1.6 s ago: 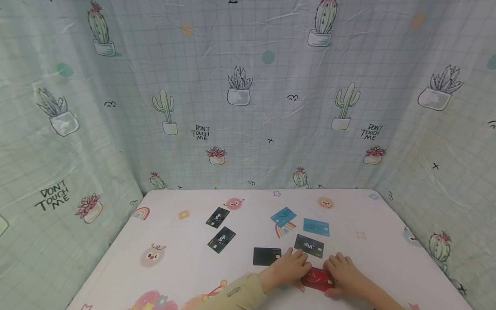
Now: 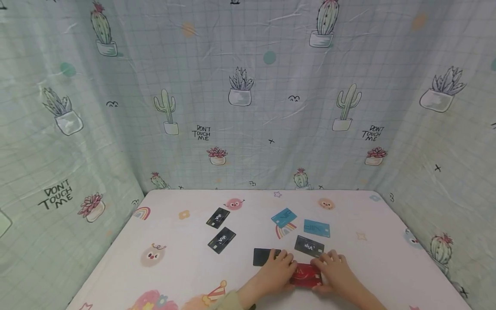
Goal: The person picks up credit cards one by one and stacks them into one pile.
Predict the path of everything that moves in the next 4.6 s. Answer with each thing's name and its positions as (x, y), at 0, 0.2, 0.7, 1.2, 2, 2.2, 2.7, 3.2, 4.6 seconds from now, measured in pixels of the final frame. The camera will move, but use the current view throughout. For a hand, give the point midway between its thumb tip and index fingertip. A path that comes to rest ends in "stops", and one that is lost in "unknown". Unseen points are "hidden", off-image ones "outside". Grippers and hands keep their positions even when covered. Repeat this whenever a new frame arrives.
red VIP card: (306, 276) (302, 274) (293, 270) (283, 268) (273, 264) (271, 263) (269, 260) stops
left hand: (294, 279) (291, 278) (283, 273) (271, 268) (262, 266) (261, 265) (259, 261) stops
right hand: (310, 278) (306, 277) (298, 274) (291, 271) (283, 266) (281, 265) (279, 261) stops

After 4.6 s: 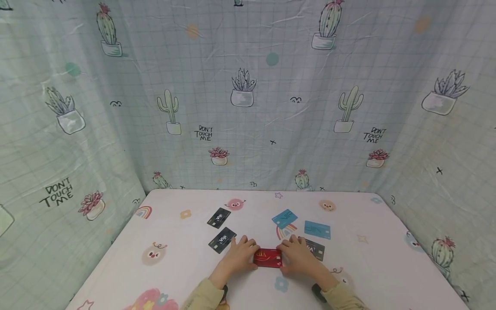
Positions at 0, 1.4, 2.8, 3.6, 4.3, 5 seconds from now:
left hand: (258, 259) (258, 258) (261, 245) (272, 227) (279, 222) (283, 227)
right hand: (277, 261) (276, 261) (289, 241) (297, 225) (294, 218) (288, 217)

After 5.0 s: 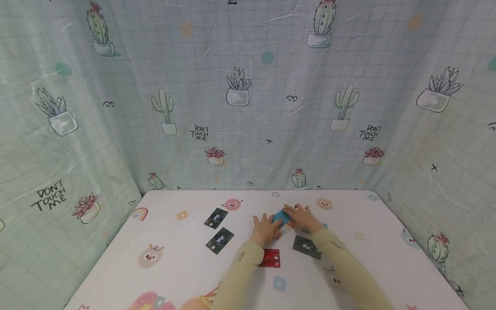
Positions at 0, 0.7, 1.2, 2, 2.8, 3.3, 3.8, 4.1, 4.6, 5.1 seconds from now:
blue VIP card: (281, 218) (280, 221) (280, 222) (280, 222) (281, 222) (279, 223) (280, 222) (279, 223) (278, 227) (275, 232)
left hand: (280, 226) (274, 226) (270, 223) (270, 224) (271, 224) (270, 224) (270, 224) (270, 225) (269, 228) (266, 233)
right hand: (285, 216) (282, 221) (282, 224) (282, 224) (281, 224) (281, 224) (281, 224) (281, 225) (280, 228) (278, 234)

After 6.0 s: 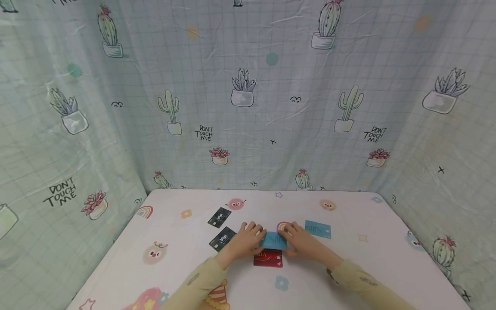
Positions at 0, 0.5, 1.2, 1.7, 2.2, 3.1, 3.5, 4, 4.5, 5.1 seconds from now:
blue VIP card: (273, 240) (270, 246) (269, 253) (269, 255) stops
left hand: (264, 240) (260, 246) (259, 255) (257, 256) (258, 257) (257, 257) (257, 257) (256, 257) (255, 255) (247, 255)
right hand: (279, 243) (278, 248) (277, 255) (275, 257) (276, 259) (275, 259) (275, 259) (275, 259) (273, 256) (265, 252)

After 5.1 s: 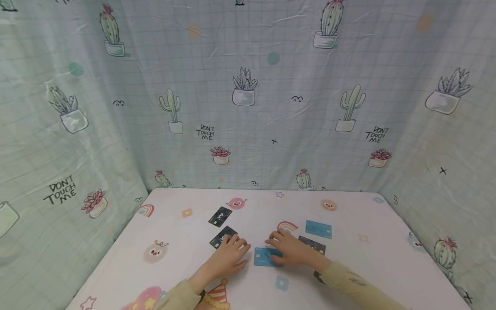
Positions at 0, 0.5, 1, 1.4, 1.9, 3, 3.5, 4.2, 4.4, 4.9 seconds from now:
left hand: (247, 255) (232, 255) (216, 247) (211, 242) (212, 243) (217, 243) stops
right hand: (266, 251) (257, 246) (249, 241) (243, 236) (235, 234) (225, 236) stops

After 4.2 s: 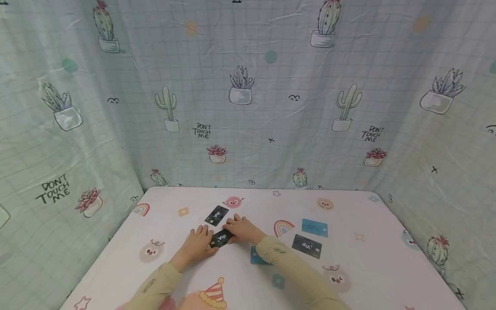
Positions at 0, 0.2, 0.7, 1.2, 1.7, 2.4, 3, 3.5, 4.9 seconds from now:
black VIP card: (222, 238) (222, 238) (223, 238) (223, 238) (226, 239) (228, 240) (235, 242) (239, 244) (255, 251)
left hand: (213, 242) (213, 241) (214, 242) (214, 241) (218, 241) (221, 243) (226, 245) (230, 249) (245, 254)
right hand: (223, 237) (224, 237) (223, 238) (223, 238) (225, 238) (229, 239) (235, 242) (239, 246) (260, 252)

